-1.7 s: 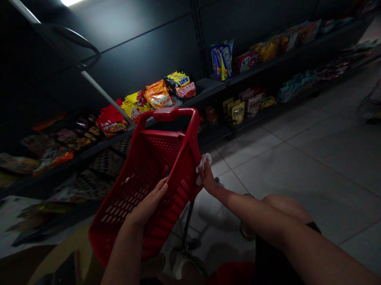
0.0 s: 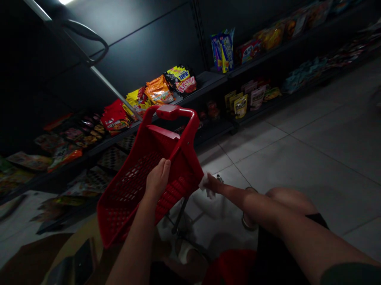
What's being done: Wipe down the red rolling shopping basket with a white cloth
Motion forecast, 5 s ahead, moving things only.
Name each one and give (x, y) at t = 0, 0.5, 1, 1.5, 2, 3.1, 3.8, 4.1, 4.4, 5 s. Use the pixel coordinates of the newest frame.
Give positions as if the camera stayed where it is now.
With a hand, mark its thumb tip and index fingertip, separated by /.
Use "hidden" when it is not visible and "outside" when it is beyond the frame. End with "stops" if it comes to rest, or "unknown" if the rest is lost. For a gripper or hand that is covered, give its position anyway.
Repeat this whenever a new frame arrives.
red rolling shopping basket: (154, 177) (148, 178) (148, 186) (144, 191) (144, 196) (134, 217) (134, 221) (131, 221) (130, 218) (132, 222)
white cloth: (196, 169) (199, 180) (180, 151) (201, 117) (170, 143) (138, 156) (173, 169) (163, 159) (139, 242) (175, 147)
left hand: (168, 161)/(169, 168) (169, 163)/(169, 171) (172, 169)/(173, 176) (167, 177)/(166, 187) (154, 196)/(151, 209) (148, 218)/(153, 196) (139, 217)/(135, 241) (133, 213)/(132, 236) (130, 212)/(132, 234) (127, 219)/(128, 241)

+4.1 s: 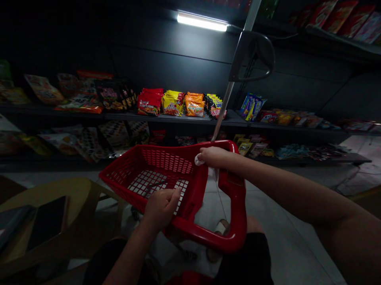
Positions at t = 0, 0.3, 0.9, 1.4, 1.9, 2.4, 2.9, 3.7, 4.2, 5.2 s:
red rolling shopping basket: (174, 194) (172, 192) (174, 196) (177, 191) (179, 194) (186, 196) (187, 181) (200, 180) stops
white cloth: (200, 160) (184, 211) (208, 156) (215, 161) (224, 153) (243, 156) (229, 192) (210, 198) (214, 212) (228, 163)
left hand: (179, 189)/(169, 206) (175, 187)/(168, 205) (173, 192)/(165, 209) (174, 185)/(164, 200) (176, 187)/(166, 202) (172, 189)/(160, 203) (178, 175)/(167, 188) (205, 181)/(202, 161) (203, 183)/(201, 164) (209, 219)/(226, 211)
right hand: (204, 162)/(202, 163) (196, 215)/(185, 213) (209, 152)/(206, 153) (219, 158)/(213, 163) (229, 153)/(223, 157) (249, 165)/(243, 166) (232, 219)/(224, 218) (219, 201)/(215, 189) (221, 214)/(219, 202) (239, 160)/(234, 158)

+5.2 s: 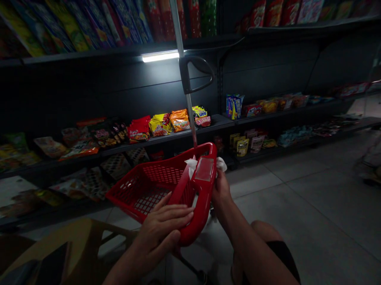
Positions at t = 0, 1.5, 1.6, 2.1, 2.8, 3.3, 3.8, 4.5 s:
red rolling shopping basket: (167, 192) (165, 188) (159, 188) stops
white cloth: (205, 166) (214, 162) (203, 170) (202, 175) (205, 118) (201, 118) (203, 162) (212, 178)
left hand: (180, 230)/(196, 216) (143, 197)/(154, 185) (156, 195)/(160, 183) (150, 193)/(154, 191) (153, 194)/(157, 193) stops
right hand: (214, 161)/(212, 160) (187, 174)/(191, 177) (181, 187)/(176, 182) (188, 190)/(189, 191) (200, 120)/(202, 112) (191, 110)/(194, 109) (199, 171)/(197, 166) (205, 167)/(205, 173)

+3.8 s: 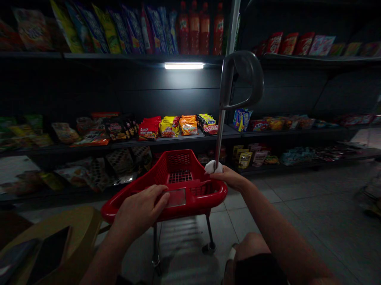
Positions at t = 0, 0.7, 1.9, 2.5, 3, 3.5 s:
white cloth: (214, 168) (221, 185) (191, 174) (245, 192) (219, 199) (214, 186)
left hand: (167, 193)/(167, 191) (167, 191)/(167, 190) (170, 194)/(170, 192) (171, 190)/(171, 190) (172, 187)/(172, 187) (174, 187)/(174, 187)
right hand: (210, 176)/(207, 171) (216, 173)/(213, 179) (194, 182)/(196, 182) (250, 177)/(241, 174) (227, 188)/(221, 186) (217, 178)/(211, 176)

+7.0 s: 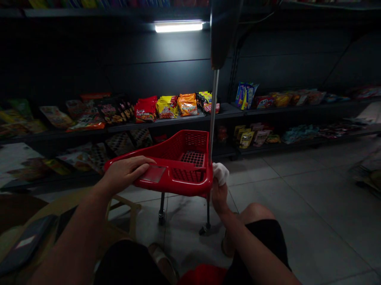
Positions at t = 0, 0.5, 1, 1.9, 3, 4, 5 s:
red rolling shopping basket: (176, 165) (172, 162) (181, 158) (178, 161) (184, 162) (181, 162) (184, 158)
white cloth: (220, 173) (213, 177) (204, 172) (186, 164) (190, 167) (173, 182) (184, 189)
left hand: (150, 165)/(154, 164) (147, 165)/(151, 164) (199, 167)/(193, 153) (144, 170)/(141, 158) (147, 162)/(139, 168) (155, 159)/(147, 164) (164, 157)/(157, 163)
right hand: (214, 179)/(213, 175) (205, 183)/(207, 175) unknown

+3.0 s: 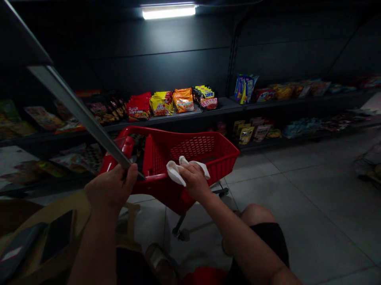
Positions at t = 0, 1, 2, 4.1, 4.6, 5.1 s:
white cloth: (185, 170) (166, 187) (179, 192) hidden hidden (204, 198)
left hand: (134, 167)/(126, 173) (141, 164)/(135, 169) (152, 162)/(146, 167) (190, 177)/(191, 170) (184, 176)/(187, 173) (179, 177)/(185, 172)
right hand: (180, 177)/(175, 170) (157, 200)/(145, 198) (182, 202)/(178, 194) unknown

